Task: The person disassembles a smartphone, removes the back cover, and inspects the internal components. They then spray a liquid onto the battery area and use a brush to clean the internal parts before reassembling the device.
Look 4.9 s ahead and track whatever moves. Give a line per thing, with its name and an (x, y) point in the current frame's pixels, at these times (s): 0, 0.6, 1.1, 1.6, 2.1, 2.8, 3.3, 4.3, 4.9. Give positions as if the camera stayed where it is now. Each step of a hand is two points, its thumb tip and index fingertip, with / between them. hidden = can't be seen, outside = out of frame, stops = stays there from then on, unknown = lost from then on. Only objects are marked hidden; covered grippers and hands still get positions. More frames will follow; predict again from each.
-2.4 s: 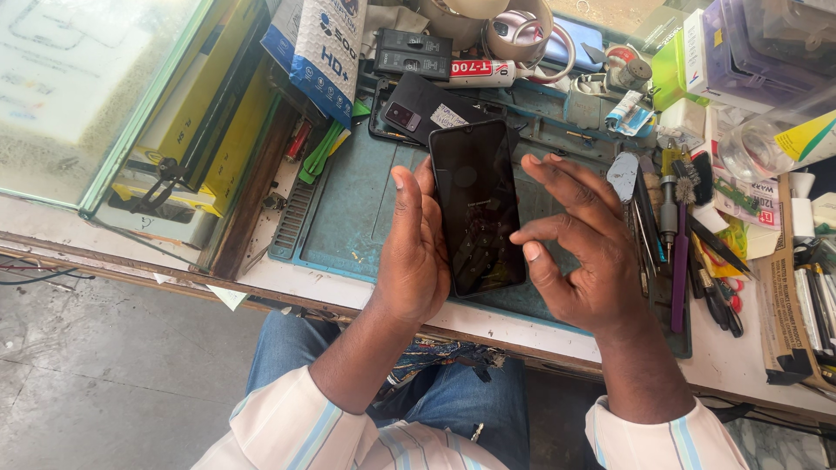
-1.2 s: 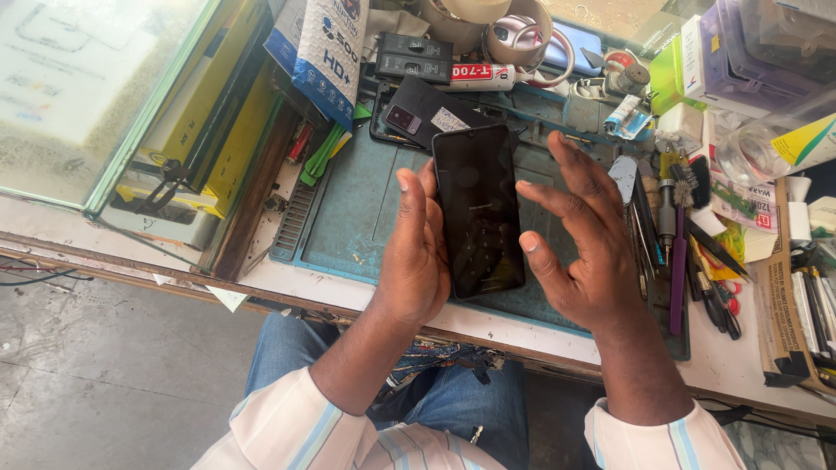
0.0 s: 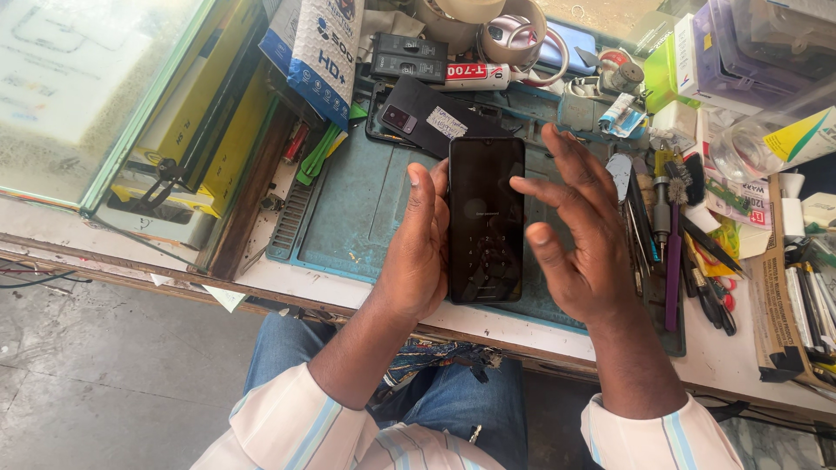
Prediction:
black smartphone with exposed internals: (486, 219) (482, 209) (496, 216) (541, 185) (535, 191) (485, 230) (486, 233) stops
left hand: (409, 172)/(474, 153) (399, 174)/(468, 143) (449, 189)/(476, 150) (448, 246)/(419, 163) (458, 299)/(437, 207) (409, 243)/(397, 235) (407, 242)/(396, 236) (419, 245)/(410, 228) (544, 72)/(539, 54)
right hand: (530, 231)/(514, 185) (508, 230)/(512, 196) (521, 232)/(517, 198) (556, 204)/(576, 190) (535, 205)/(541, 172) (487, 270)/(494, 228) (485, 277)/(495, 237) (597, 137)/(589, 117) (605, 109)/(607, 121)

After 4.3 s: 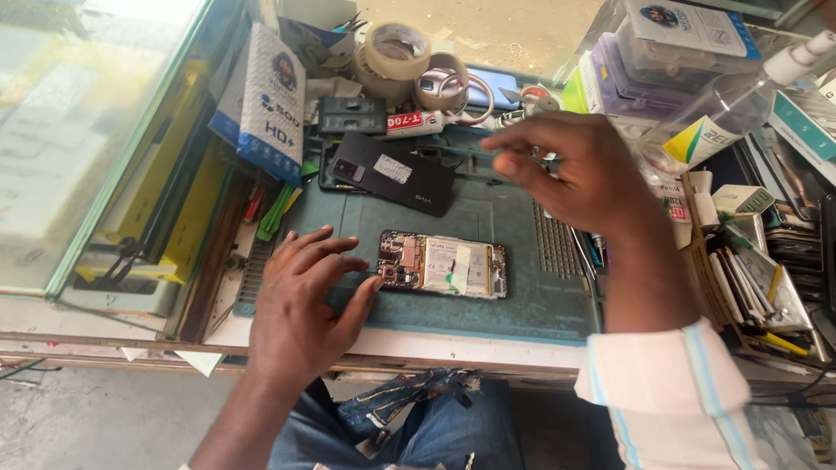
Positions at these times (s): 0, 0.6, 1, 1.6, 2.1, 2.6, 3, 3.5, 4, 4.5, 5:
black smartphone with exposed internals: (443, 265) (443, 265) (443, 265) (443, 265) (443, 265) (443, 265) (438, 267) (435, 268) (433, 264) (435, 256) (471, 257)
left hand: (370, 283)/(361, 269) (455, 121)/(449, 107) (439, 123)/(439, 110) (423, 145)/(420, 148) (401, 179)/(400, 163) (383, 214)/(381, 168) (384, 229)/(392, 184) (390, 223)/(403, 183) (392, 217)/(404, 187) (426, 246)/(428, 214) (453, 293)/(461, 232)
right hand: (501, 171)/(496, 154) (518, 142)/(523, 151) (514, 143)/(518, 149) (511, 146)/(513, 148) (473, 200)/(478, 191) (414, 245)/(414, 236) (412, 247)/(410, 236) (407, 246)/(401, 233) (416, 244)/(413, 237) (490, 200)/(493, 192) (509, 218)/(506, 209)

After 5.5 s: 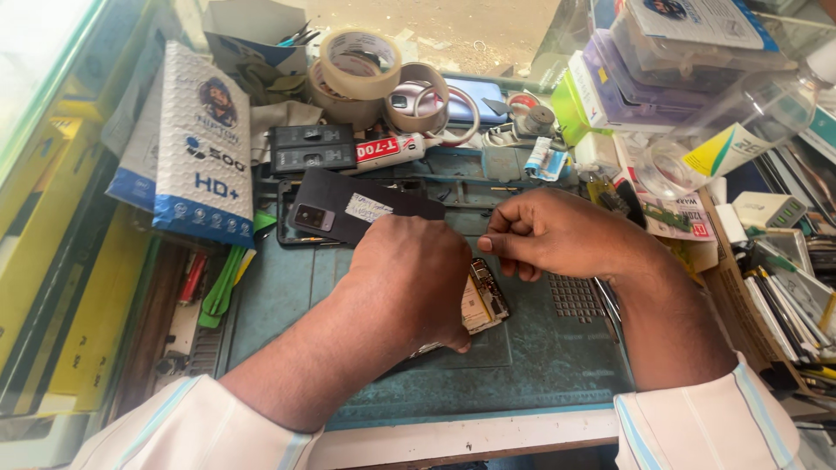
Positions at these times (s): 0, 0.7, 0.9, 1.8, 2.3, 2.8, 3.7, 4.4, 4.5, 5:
black smartphone with exposed internals: (468, 305) (458, 312) (459, 312) (459, 312) (458, 308) (456, 308) (432, 313) stops
left hand: (452, 354)/(432, 295) (449, 353)/(424, 284) (449, 355)/(420, 285) (451, 355)/(422, 287) (449, 355)/(425, 285) (442, 356)/(425, 287) (473, 262)/(449, 260) stops
right hand: (479, 246)/(496, 262) (468, 245)/(482, 261) (467, 248)/(481, 261) (466, 247)/(477, 260) (482, 265)/(460, 241) (478, 262)/(474, 253) (493, 267)/(490, 264) stops

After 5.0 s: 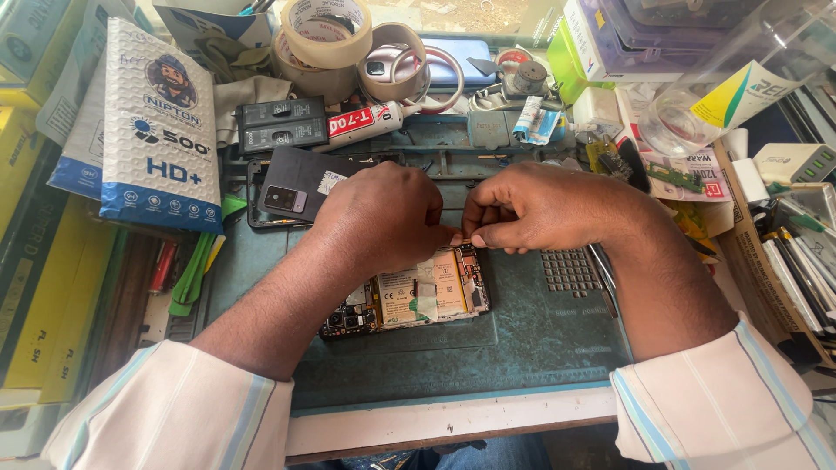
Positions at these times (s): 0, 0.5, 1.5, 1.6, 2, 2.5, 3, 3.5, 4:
black smartphone with exposed internals: (408, 291) (408, 292) (402, 299) (400, 299) (411, 297) (429, 243) (407, 92) (323, 86) (335, 91)
left hand: (450, 236)/(427, 233) (456, 249)/(422, 237) (421, 338)/(424, 252) (421, 324)/(425, 255) (414, 307)/(427, 251) (454, 240)/(440, 82) (367, 48)/(411, 33) (249, 24)/(373, 8) (257, 20)/(376, 15)
right hand: (469, 245)/(477, 238) (479, 245)/(473, 235) (474, 240)/(461, 248) (473, 240)/(461, 250) (457, 275)/(452, 286) (480, 213)/(460, 220) (476, 131)/(440, 142) (433, 189)/(409, 131) (436, 191)/(417, 137)

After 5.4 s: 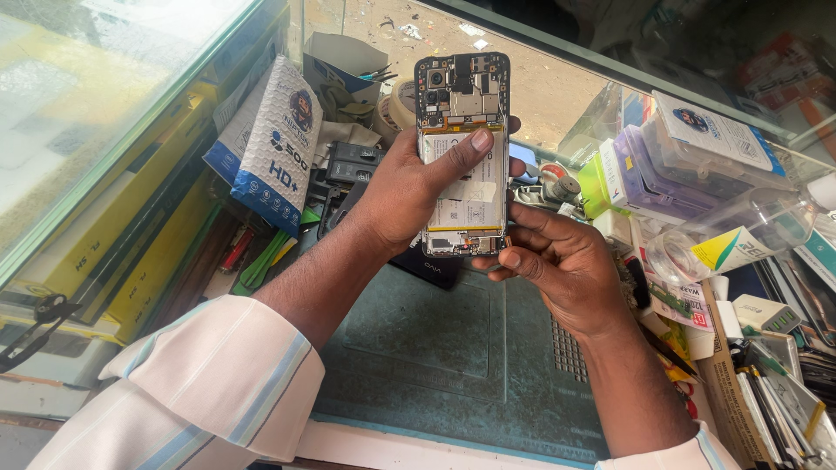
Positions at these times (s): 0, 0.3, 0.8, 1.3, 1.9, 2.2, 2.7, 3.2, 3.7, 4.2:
black smartphone with exposed internals: (464, 155) (465, 156) (461, 155) (456, 154) (464, 143) (463, 147) (450, 142) (450, 143) (430, 112) (432, 94)
clear spray bottle: (737, 235) (737, 235) (737, 235) (737, 235) (737, 235) (737, 235) (737, 235) (755, 207) (616, 251) (545, 300)
left hand: (485, 138)/(504, 145) (485, 136)/(505, 143) (479, 130)/(492, 136) (476, 129)/(486, 133) (517, 186)/(527, 147) (511, 183)/(515, 153) (489, 173)/(497, 149) (487, 173)/(496, 152) (472, 128)/(477, 142) (464, 73)/(471, 147)
right hand: (509, 254)/(500, 209) (512, 254)/(501, 208) (511, 251)/(500, 204) (505, 251)/(496, 201) (531, 221)/(523, 190) (527, 222)/(527, 215) (743, 210)/outside (746, 215)/outside (667, 226)/(699, 127) (570, 242)/(550, 153)

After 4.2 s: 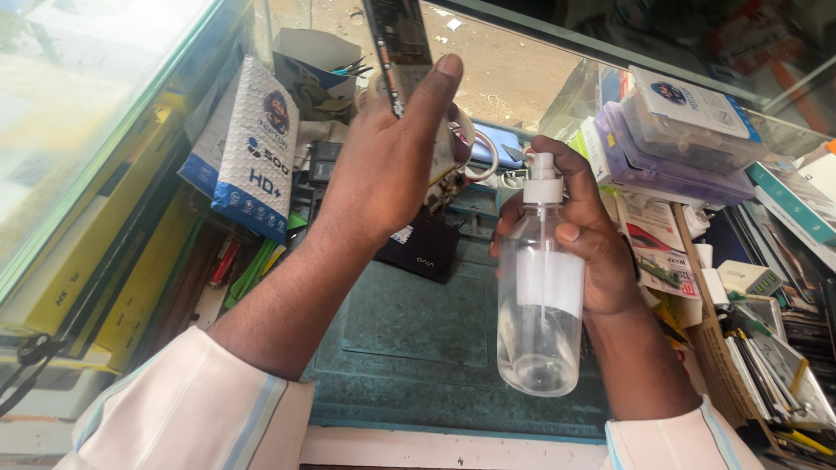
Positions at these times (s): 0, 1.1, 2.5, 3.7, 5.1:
black smartphone with exposed internals: (411, 91) (402, 96) (410, 88) (425, 76) (459, 123)
clear spray bottle: (541, 294) (502, 317) (494, 323) (516, 310) (761, 197)
left hand: (442, 69)/(455, 142) (422, 56)/(444, 142) (429, 103)/(437, 24) (432, 111)/(451, 43) (492, 160)/(531, 119)
right hand: (560, 232)/(534, 142) (481, 241)/(485, 178) (465, 255)/(474, 185) (502, 241)/(520, 162) (596, 192)/(580, 184)

